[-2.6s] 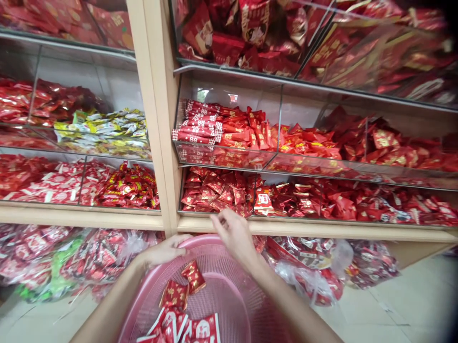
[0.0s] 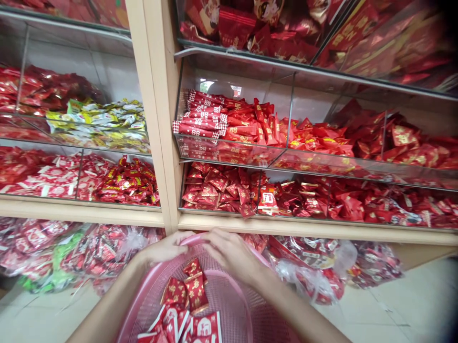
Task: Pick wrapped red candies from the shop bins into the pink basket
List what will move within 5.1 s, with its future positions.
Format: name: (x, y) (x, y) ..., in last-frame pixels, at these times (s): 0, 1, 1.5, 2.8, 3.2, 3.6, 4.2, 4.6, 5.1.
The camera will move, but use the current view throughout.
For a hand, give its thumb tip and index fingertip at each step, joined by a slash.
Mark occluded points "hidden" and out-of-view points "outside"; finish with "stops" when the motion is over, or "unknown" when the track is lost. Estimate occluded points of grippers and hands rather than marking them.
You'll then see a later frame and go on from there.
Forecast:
pink plastic basket: (206, 310) (212, 311) (212, 316) (209, 325) (209, 323) (207, 323) (211, 314) (207, 313) (205, 318)
red and gold candy packet: hidden (245, 201) (224, 228) (190, 279) (197, 294) (191, 285) (185, 286) stops
red and gold candy packet: hidden hidden hidden hidden hidden hidden (243, 198) (255, 193) (236, 222)
right hand: (207, 247)/(201, 243) (254, 197)/(252, 200) (234, 215)/(234, 219) (194, 273)/(187, 276) (192, 267)/(189, 274) (194, 266)/(194, 275) (239, 203)/(244, 205) (259, 192)/(261, 199) (252, 221)/(251, 224)

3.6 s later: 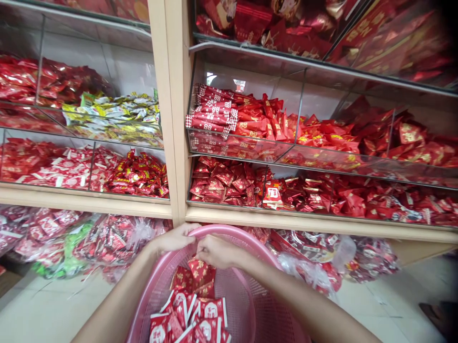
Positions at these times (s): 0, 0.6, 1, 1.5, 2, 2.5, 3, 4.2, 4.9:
pink plastic basket: (215, 305) (218, 297) (214, 296) (212, 300) (214, 297) (214, 303) (213, 304) (216, 293) (217, 295)
red and gold candy packet: hidden (250, 191) (264, 186) (246, 212) (237, 217) (218, 234) hidden (216, 267) (216, 267)
right hand: (202, 254)/(202, 263) (245, 196)/(250, 198) (265, 185)/(267, 192) (259, 212)/(257, 215) (243, 234)/(241, 233) (224, 255)/(218, 255) unknown

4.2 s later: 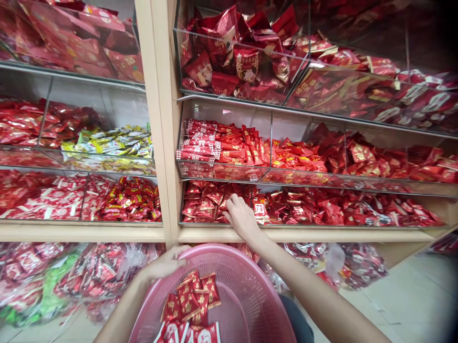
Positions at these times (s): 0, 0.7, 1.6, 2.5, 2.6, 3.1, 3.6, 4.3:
pink plastic basket: (212, 319) (212, 321) (213, 329) (209, 323) (210, 323) (212, 320) (212, 313) (208, 293)
red and gold candy packet: (225, 207) (228, 204) (212, 269) (202, 288) (202, 288) (202, 288) (202, 288) hidden
red and gold candy packet: hidden hidden hidden hidden hidden hidden (238, 202) (205, 288)
right hand: (227, 210)/(228, 208) (238, 203)/(242, 207) (211, 255)/(214, 257) (212, 264)/(209, 264) (216, 246)/(214, 248) (236, 193)/(236, 195) (247, 202)/(244, 205) (210, 251)/(213, 259)

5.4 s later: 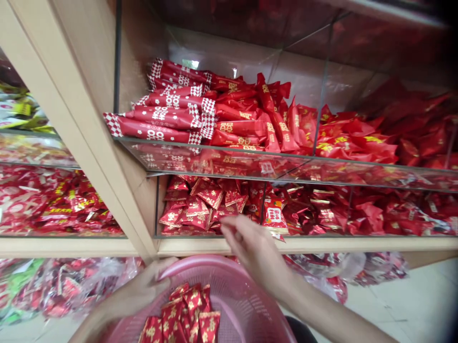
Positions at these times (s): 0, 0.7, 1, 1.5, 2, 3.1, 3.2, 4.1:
pink plastic basket: (202, 330) (201, 334) (200, 338) outside hidden outside outside outside
red and gold candy packet: hidden hidden (233, 197) (231, 232) (200, 297) (193, 313) (189, 318) (198, 308)
left hand: (177, 277)/(185, 260) (177, 278)/(185, 259) (176, 280)/(184, 258) (179, 284)/(189, 268) unknown
right hand: (225, 232)/(217, 226) (228, 196)/(232, 191) (228, 201)/(232, 192) (238, 226)/(224, 236) (206, 321)/(199, 302) (191, 338)/(201, 320) (190, 339)/(203, 319) (239, 222)/(237, 222)

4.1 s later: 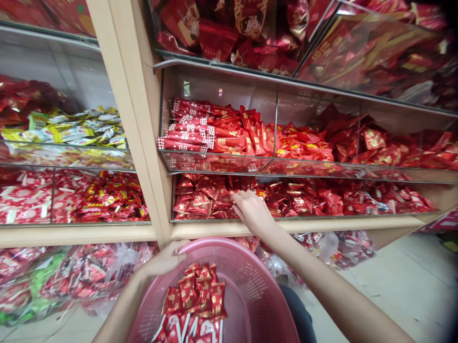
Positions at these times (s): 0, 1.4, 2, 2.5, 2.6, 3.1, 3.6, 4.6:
red and gold candy packet: hidden (226, 220) (217, 244) (220, 249) (218, 254) (188, 296) (181, 301) (183, 299)
right hand: (234, 206)/(232, 207) (236, 209)/(238, 216) (226, 267)/(216, 265) (222, 268)/(222, 265) (220, 270)/(218, 268) (186, 311)/(185, 303) (185, 322)/(183, 297) (219, 197)/(215, 195)

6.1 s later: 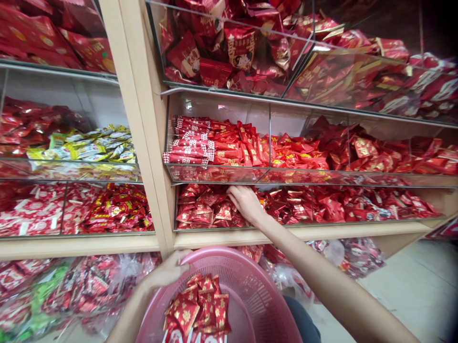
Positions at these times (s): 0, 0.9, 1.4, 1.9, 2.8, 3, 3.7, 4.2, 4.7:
pink plastic basket: (218, 321) (218, 324) (220, 322) (218, 332) (215, 339) (216, 338) (214, 321) (219, 314) (218, 316)
red and gold candy packet: hidden (230, 216) (234, 238) (228, 289) (236, 287) (228, 289) hidden hidden hidden
red and gold candy packet: hidden hidden hidden hidden hidden hidden hidden (221, 207) (224, 222)
right hand: (229, 195)/(228, 196) (239, 214)/(242, 214) (244, 245)/(249, 247) (229, 276)/(230, 259) (238, 302)/(233, 271) (227, 299)/(225, 278) (209, 259)/(205, 255) (220, 204)/(217, 205) (234, 216)/(236, 219)

